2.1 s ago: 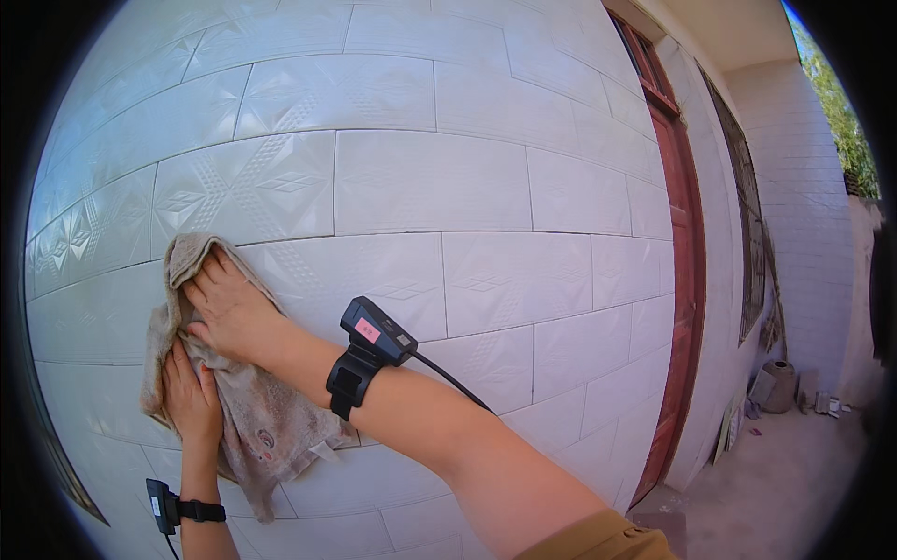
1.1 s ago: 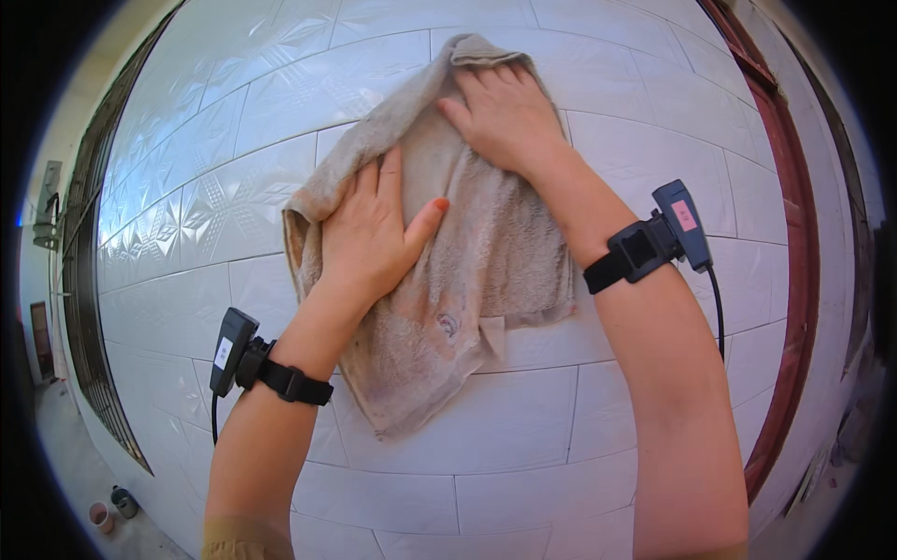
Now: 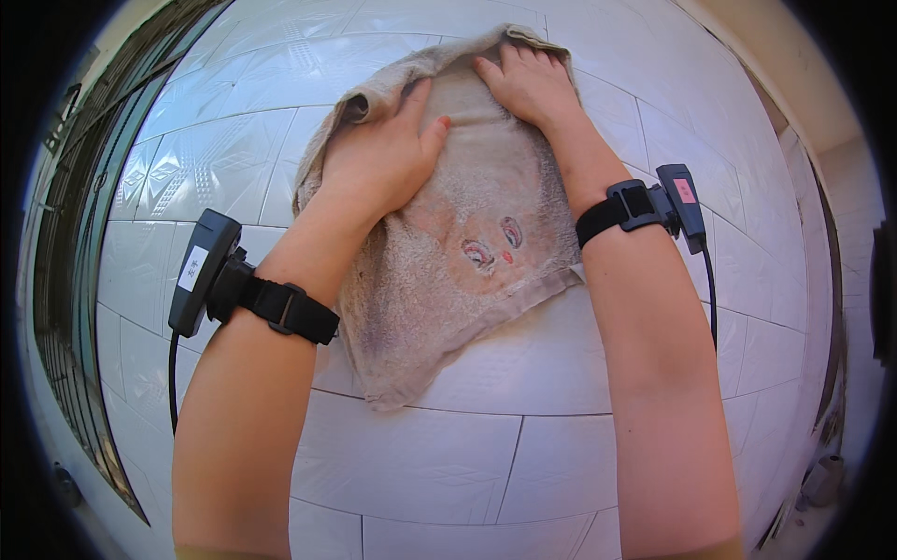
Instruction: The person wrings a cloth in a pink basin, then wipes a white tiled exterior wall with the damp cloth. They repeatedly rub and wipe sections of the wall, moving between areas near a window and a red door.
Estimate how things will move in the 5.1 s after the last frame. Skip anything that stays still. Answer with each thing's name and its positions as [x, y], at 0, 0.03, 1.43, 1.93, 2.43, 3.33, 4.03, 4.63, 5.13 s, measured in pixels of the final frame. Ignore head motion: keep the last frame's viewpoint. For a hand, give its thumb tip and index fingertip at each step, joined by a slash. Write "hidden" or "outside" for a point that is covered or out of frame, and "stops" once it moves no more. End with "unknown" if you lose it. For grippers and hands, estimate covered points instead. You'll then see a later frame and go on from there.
beige towel with cartoon face: [451, 217] [448, 221] [418, 196] [459, 212] [473, 206] [386, 306] [439, 101] [477, 113] [546, 203]
left hand: [433, 125]/[412, 84] [431, 126]/[410, 87] [394, 177]/[371, 123] [452, 193]/[421, 135] [454, 225]/[445, 169] [347, 315]/[307, 279] [433, 152]/[401, 105] [478, 136]/[457, 86] [543, 185]/[534, 190]
right hand: [467, 65]/[498, 41] [467, 69]/[497, 45] [428, 94]/[444, 55] [485, 110]/[499, 74] [482, 133]/[495, 95] [375, 247]/[379, 204] [423, 53]/[436, 31] [500, 65]/[519, 54] [597, 179]/[617, 175]

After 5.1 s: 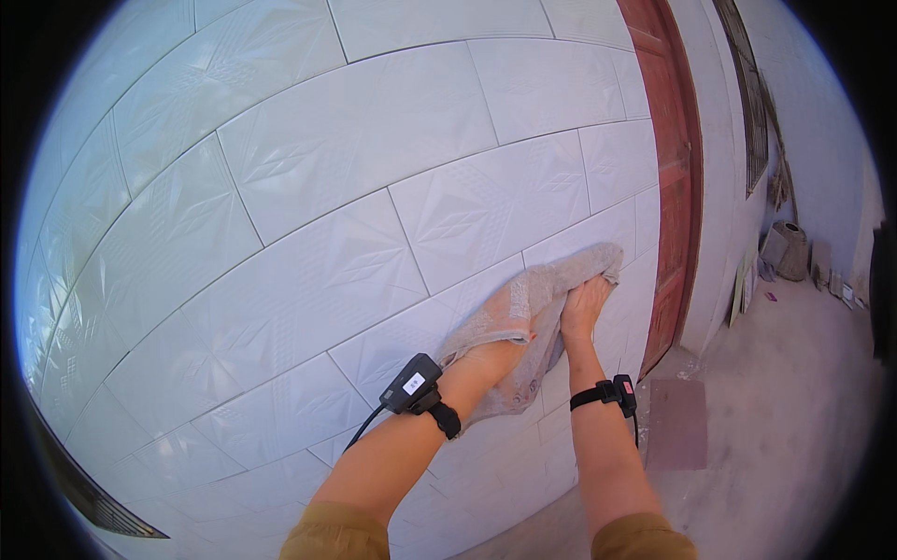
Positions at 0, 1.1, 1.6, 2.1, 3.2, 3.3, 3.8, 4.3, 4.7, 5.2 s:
beige towel with cartoon face: [533, 319] [524, 371] [561, 353] [543, 372] [543, 294] [557, 287] [514, 278] [575, 166] [614, 184] [648, 255]
left hand: [534, 337]/[524, 313] [513, 396]/[517, 379] [527, 387]/[534, 367] [536, 392]/[540, 372] [535, 320]/[528, 304] [548, 315]/[540, 296] [495, 317]/[471, 299] [569, 206]/[547, 177] [612, 199]/[606, 167] [651, 272]/[647, 252]
right hand: [576, 276]/[595, 257] [554, 356]/[572, 328] [580, 352]/[606, 327] [577, 357]/[576, 347] [547, 270]/[559, 248] [560, 262]/[577, 238] [514, 265]/[523, 245] [563, 118]/[569, 96] [617, 121]/[628, 101] [650, 232]/[662, 221]

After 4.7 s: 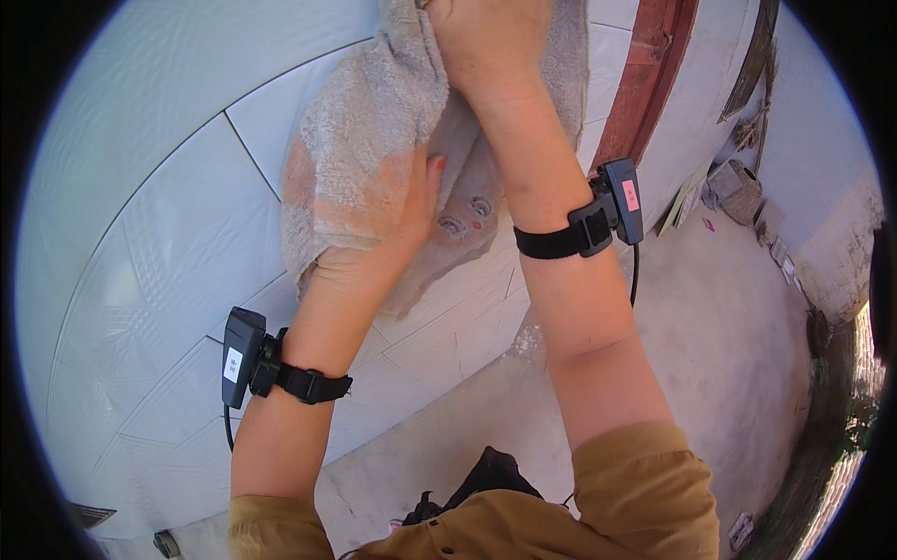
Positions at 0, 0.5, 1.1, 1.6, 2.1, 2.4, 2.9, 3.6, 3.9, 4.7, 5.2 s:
beige towel with cartoon face: [421, 133] [534, 218] [494, 311] [502, 310] [502, 286] [474, 293] [377, 286] [367, 196] [470, 141] [523, 180] [593, 197]
left hand: [426, 155]/[407, 85] [525, 263]/[527, 224] [500, 325]/[501, 303] [490, 333]/[491, 315] [494, 317]/[486, 290] [477, 331]/[473, 301] [410, 313]/[400, 305] [379, 248]/[343, 238] [465, 225]/[425, 220] [513, 211]/[514, 180] [610, 225]/[610, 211]
right hand: outside [554, 171]/[584, 151] [514, 283]/[529, 275] [520, 280]/[536, 270] [512, 239]/[530, 217] [457, 262]/[466, 233] [352, 332]/[331, 308] [431, 170]/[414, 119] [563, 131]/[541, 88] [549, 161]/[549, 133] [595, 175]/[588, 166]

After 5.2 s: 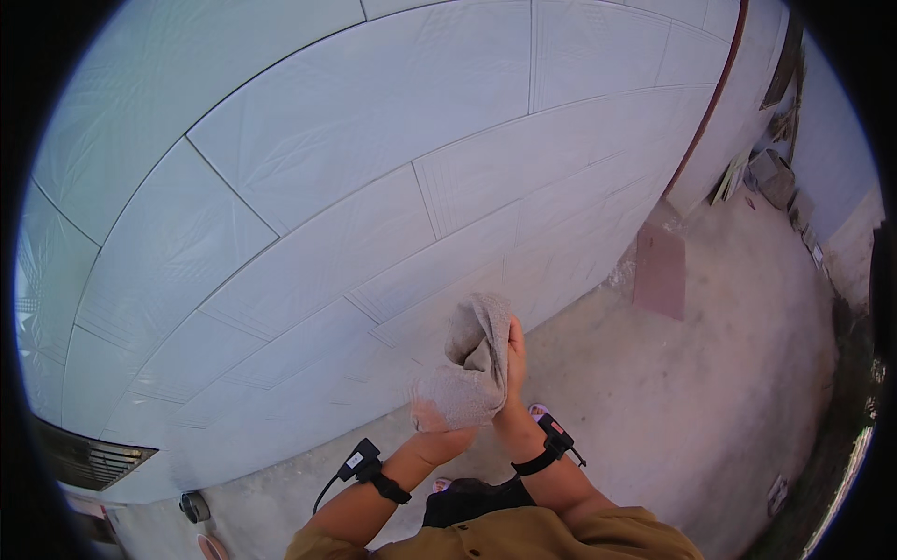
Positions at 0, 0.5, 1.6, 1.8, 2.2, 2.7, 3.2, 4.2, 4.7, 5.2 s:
beige towel with cartoon face: [469, 367] [486, 321] [501, 288] [480, 324] [494, 318] [506, 308] [540, 298] [536, 197] [563, 220] [581, 221]
left hand: [480, 411]/[487, 391] [484, 357]/[489, 329] [482, 340]/[484, 308] [466, 364]/[475, 338] [471, 364]/[479, 349] [482, 356]/[491, 334] [511, 362]/[527, 328] [500, 334]/[496, 301] [502, 324]/[514, 289] [537, 290]/[556, 254]
right hand: [490, 325]/[488, 305] [497, 294]/[512, 266] [527, 249]/[536, 240] [512, 288]/[521, 282] [521, 292]/[549, 270] [542, 273]/[549, 258] [578, 258]/[597, 252] [481, 161]/[498, 128] [562, 167]/[586, 149] [618, 176]/[631, 166]

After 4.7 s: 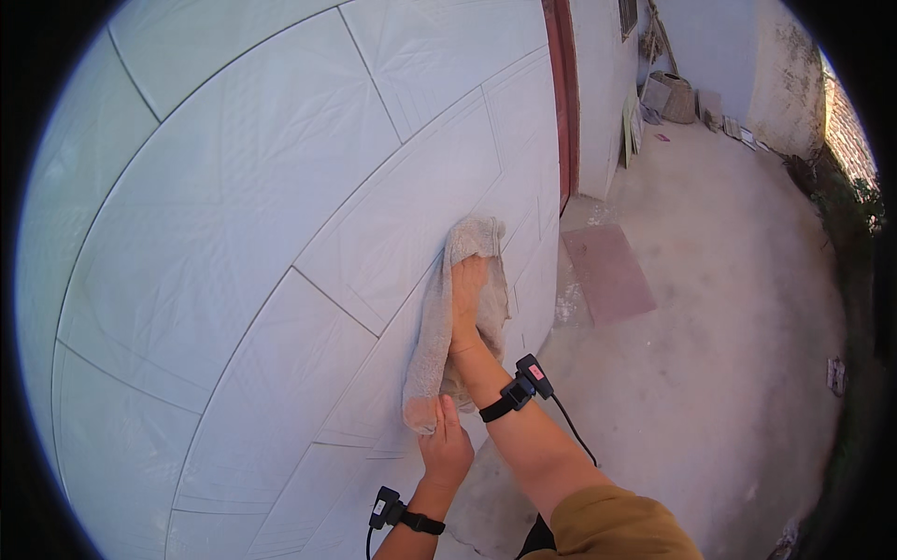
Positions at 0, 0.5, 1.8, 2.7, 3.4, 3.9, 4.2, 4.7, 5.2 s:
beige towel with cartoon face: [451, 319] [475, 304] [471, 330] [491, 280] [240, 267] [219, 404] [178, 462] [109, 377] hidden
left hand: [449, 422]/[440, 394] [465, 380]/[465, 346] [474, 363]/[453, 331] [489, 312]/[465, 289] [177, 248]/[176, 271] [136, 378]/[137, 399] [123, 439]/[126, 454] [68, 413]/[73, 418] unknown
right hand: [425, 277]/[438, 248] [488, 243]/[501, 222] [470, 280]/[469, 274] [488, 242]/[478, 244] [274, 176]/[283, 178] [234, 332]/[236, 323] [206, 381]/[203, 372] [112, 255]/[118, 259] unknown

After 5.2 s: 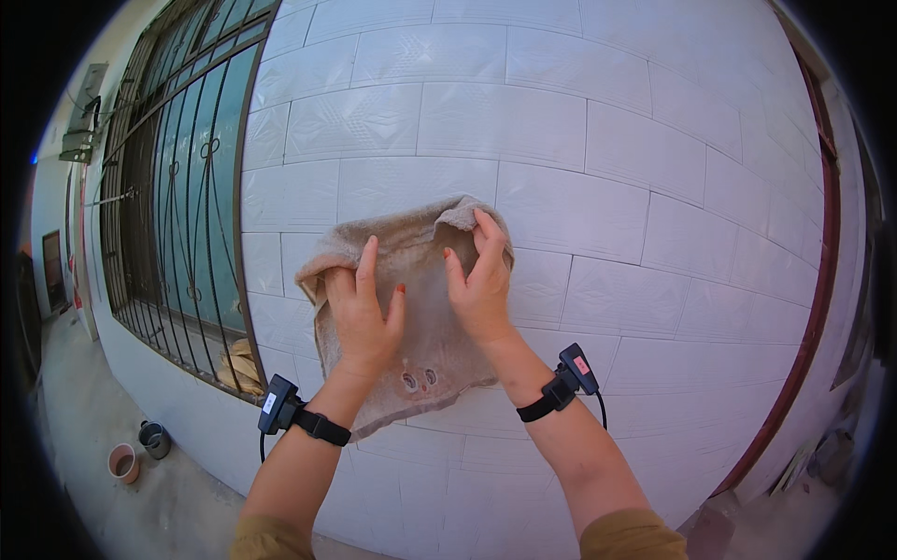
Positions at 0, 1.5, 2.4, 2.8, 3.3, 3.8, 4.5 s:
beige towel with cartoon face: [413, 308] [524, 118] [357, 175] [296, 277] [308, 360] [395, 375] [607, 301]
left hand: [390, 289]/[373, 243] [513, 88]/[504, 51] [300, 143]/[274, 94] [271, 255]/[242, 214] [304, 350]/[279, 310] [386, 369]/[362, 320] [621, 282]/[623, 214]
right hand: [446, 251]/[476, 213] [539, 43]/[564, 29] [328, 42]/outside [250, 178]/[252, 141] [282, 292]/[286, 259] [414, 297]/[450, 258] [695, 164]/[713, 136]

